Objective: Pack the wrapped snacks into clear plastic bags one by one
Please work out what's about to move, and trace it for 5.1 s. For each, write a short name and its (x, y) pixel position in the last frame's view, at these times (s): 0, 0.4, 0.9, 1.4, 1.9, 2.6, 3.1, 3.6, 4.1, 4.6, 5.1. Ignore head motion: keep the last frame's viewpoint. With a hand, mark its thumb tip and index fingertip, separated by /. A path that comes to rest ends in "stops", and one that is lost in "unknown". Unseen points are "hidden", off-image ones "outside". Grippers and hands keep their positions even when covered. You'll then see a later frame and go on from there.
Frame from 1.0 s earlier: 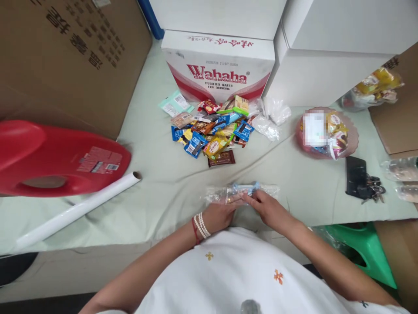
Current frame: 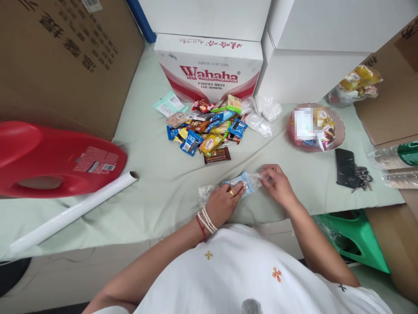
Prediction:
light blue snack packet: (240, 185) (230, 188) (229, 187) (234, 180) (233, 182) (322, 120) stops
clear plastic bag: (238, 186) (228, 188) (226, 190) (234, 180) (233, 182) (322, 120) stops
clear plastic bag: (259, 126) (259, 126) (259, 126) (259, 126) (259, 126) (259, 126) (258, 123) (257, 135) (233, 173) (220, 185) (232, 173)
left hand: (236, 198)/(245, 190) (219, 199)/(231, 194) (219, 198)/(212, 205) (236, 188)/(242, 180) (227, 181)/(224, 163) (194, 198)/(191, 194) (184, 203)/(183, 201) (187, 194)/(189, 194) (222, 176)/(227, 181) (201, 179)/(203, 183) (230, 185)/(229, 186)
right hand: (259, 179)/(259, 178) (236, 191)/(224, 189) (230, 209)/(226, 196) (252, 198)/(242, 188) (241, 185)/(232, 177) (330, 120)/(326, 123) (260, 121)/(261, 114) (271, 130)/(273, 134) (250, 157)/(254, 164) (244, 168)/(250, 172) (236, 180)/(241, 185)

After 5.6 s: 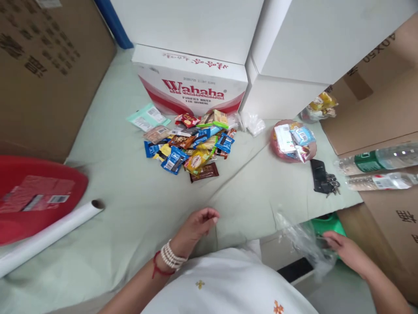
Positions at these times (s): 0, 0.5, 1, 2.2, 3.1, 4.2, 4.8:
clear plastic bag: hidden hidden (243, 121) (227, 200) (219, 200) (203, 203) (206, 207)
left hand: (221, 218)/(219, 219) (183, 231)/(185, 231) (164, 248)/(168, 248) (225, 204)/(221, 204) (199, 197)/(200, 201) (199, 213)/(191, 221) (189, 205)/(188, 209)
right hand: (322, 237)/(328, 240) (256, 141)/(254, 142) (245, 114)/(247, 115) (242, 191)/(244, 196) (240, 198)/(240, 200) (206, 207)/(210, 199) (224, 205)/(223, 203)

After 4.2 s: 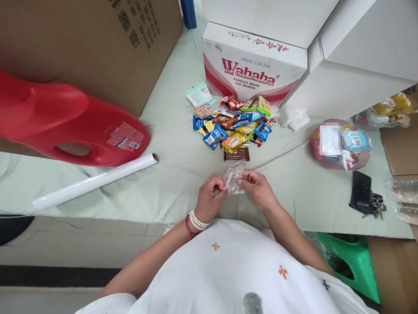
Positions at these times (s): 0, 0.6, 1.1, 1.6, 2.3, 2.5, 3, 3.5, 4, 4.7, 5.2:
clear plastic bag: (234, 178) (233, 183) (246, 178) (258, 175) (267, 179) (253, 180) (230, 182) (226, 186) (243, 190) (235, 191) (248, 193)
left hand: (229, 185)/(221, 190) (222, 177)/(218, 180) (236, 166)/(234, 175) (239, 188)/(240, 178) (259, 180)/(258, 182) (241, 166)/(243, 169) (216, 166)/(218, 174) (207, 191)/(204, 167) (221, 166)/(219, 176) (204, 168)/(196, 163) (226, 189)/(227, 171)
right hand: (237, 182)/(239, 177) (251, 186)/(249, 185) (263, 192)/(257, 187) (264, 194)/(262, 189) (275, 183)/(281, 170) (266, 180)/(264, 180) (234, 183)/(240, 171) (250, 184)/(246, 183) (276, 193)/(271, 192) (265, 169)/(265, 176) (288, 172)/(288, 175)

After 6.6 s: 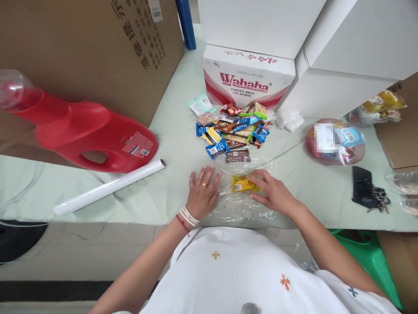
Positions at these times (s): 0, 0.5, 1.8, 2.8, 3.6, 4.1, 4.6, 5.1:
clear plastic bag: (247, 192) (245, 180) (240, 183) (245, 176) (395, 151) (362, 144) (357, 146) (357, 146)
yellow snack packet: (245, 183) (246, 184) (243, 183) (245, 176) (394, 152) (362, 145) (357, 146) (357, 146)
left hand: (215, 190)/(221, 175) (215, 187)/(219, 189) (213, 169)/(210, 165) (241, 180)/(236, 177) (238, 177)/(235, 181) (230, 186)/(226, 186) (229, 184)/(226, 187) (214, 187)/(212, 192)
right hand: (251, 197)/(245, 180) (269, 191)/(264, 194) (254, 190)/(238, 189) (251, 184)/(245, 184) (398, 159)/(396, 149) (358, 136)/(349, 136) (377, 125)/(375, 123) (280, 122)/(284, 118)

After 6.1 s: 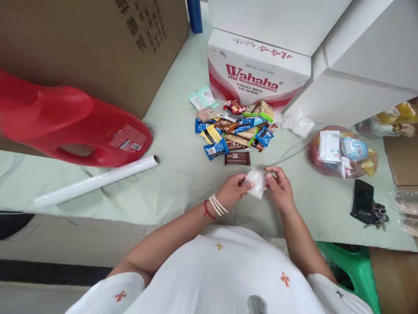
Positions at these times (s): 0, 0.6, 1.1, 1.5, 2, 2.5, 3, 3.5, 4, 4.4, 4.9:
clear plastic bag: (255, 183) (231, 178) (235, 183) (235, 183) (249, 185) (254, 187) (236, 180) (224, 177) (226, 186) (230, 184) (244, 198)
small folded clear plastic bag: (257, 181) (277, 159) (275, 153) stops
left hand: (259, 183)/(251, 186) (228, 180)/(225, 183) (225, 185)/(228, 182) (236, 185)/(230, 190) (217, 187)/(215, 192) (236, 176)/(230, 179) (208, 171)/(208, 178) (204, 181)/(208, 189) (202, 179)/(208, 188) (218, 188)/(219, 184) (237, 196)/(229, 193)
right hand: (268, 175)/(266, 172) (288, 160)/(289, 157) (241, 183)/(238, 185) (241, 185)/(241, 186) (268, 182)/(269, 183) (283, 183)/(283, 184) (270, 205)/(271, 209) (236, 200)/(232, 201) (237, 213)/(232, 213) (238, 206)/(235, 207) (242, 208)/(243, 205)

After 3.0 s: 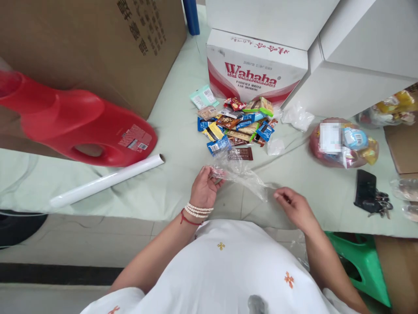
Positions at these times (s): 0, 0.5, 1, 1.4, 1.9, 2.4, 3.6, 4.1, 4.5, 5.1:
clear plastic bag: (239, 174) (227, 173) (229, 182) (233, 180) (247, 192) (243, 181) (249, 182) (240, 187) stops
left hand: (212, 165)/(212, 173) (209, 175)/(213, 183) (206, 175)/(213, 183) (222, 182)/(222, 179) (240, 190)/(233, 188) (208, 174)/(206, 178) (216, 192)/(214, 195) (207, 183)/(203, 202) (214, 207)/(222, 189) (216, 199)/(217, 201)
right hand: (273, 196)/(275, 200) (241, 192)/(237, 193) (242, 205)/(237, 206) (242, 199)/(239, 200) (246, 198)/(247, 196) (276, 194)/(278, 193) (276, 196)/(277, 198) (265, 155)/(263, 156) (242, 130)/(246, 126) (240, 135)/(243, 126)

